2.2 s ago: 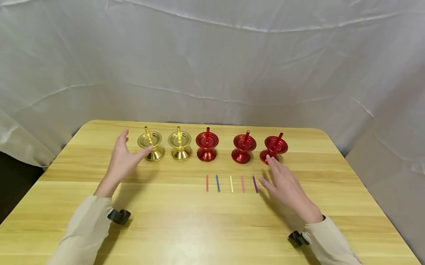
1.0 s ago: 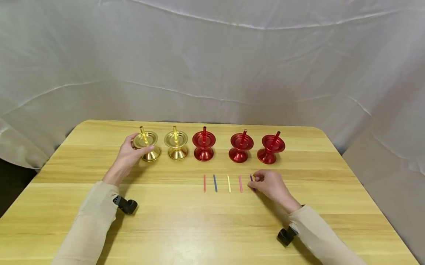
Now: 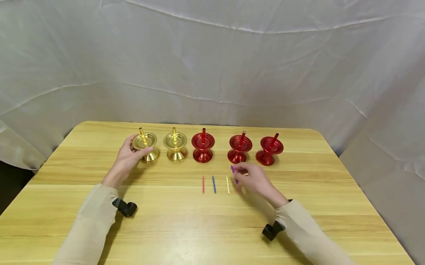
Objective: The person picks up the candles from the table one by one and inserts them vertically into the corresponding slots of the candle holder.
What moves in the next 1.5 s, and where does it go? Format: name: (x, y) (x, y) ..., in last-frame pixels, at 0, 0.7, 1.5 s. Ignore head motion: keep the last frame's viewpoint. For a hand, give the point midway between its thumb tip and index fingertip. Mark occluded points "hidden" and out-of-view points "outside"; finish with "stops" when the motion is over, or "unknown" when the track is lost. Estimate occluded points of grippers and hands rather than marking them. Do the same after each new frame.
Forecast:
purple candle: (234, 174) (188, 142) (150, 118)
right hand: (233, 171) (188, 140) (150, 116)

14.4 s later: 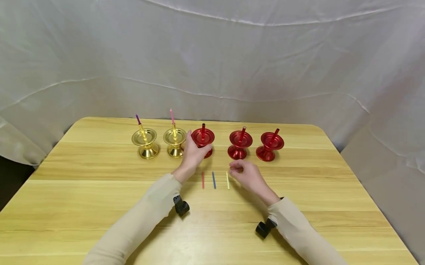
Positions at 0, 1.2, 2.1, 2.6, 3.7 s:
yellow candle: (228, 180) (227, 176) (221, 148) (214, 126) (202, 115)
right hand: (231, 169) (229, 178) (221, 147) (214, 125) (203, 115)

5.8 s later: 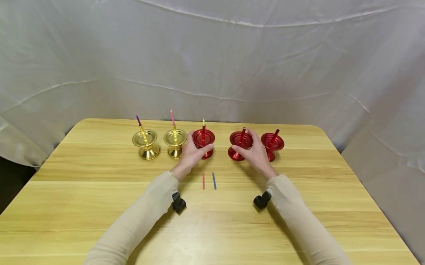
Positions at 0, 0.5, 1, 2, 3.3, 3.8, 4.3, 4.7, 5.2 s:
coral red candle: (203, 181) (203, 181) (203, 181) (205, 178) (234, 126) (245, 123) stops
left hand: (205, 137) (203, 137) (200, 158) (205, 179) (236, 124) (247, 120) stops

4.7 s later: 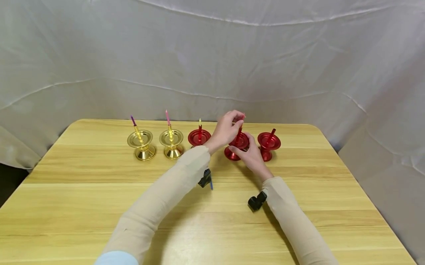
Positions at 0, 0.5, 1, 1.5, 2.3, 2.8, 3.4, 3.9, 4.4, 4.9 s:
blue candle: (211, 183) (211, 183) (211, 183) (211, 183) (211, 183) (211, 180) (212, 176) (224, 168) (250, 143) (270, 125)
left hand: (245, 119) (246, 119) (243, 125) (227, 134) (210, 173) (213, 182) (211, 176) (226, 167) (253, 144) (272, 126)
right hand: (239, 139) (239, 139) (241, 139) (246, 142) (274, 136) (274, 138) unknown

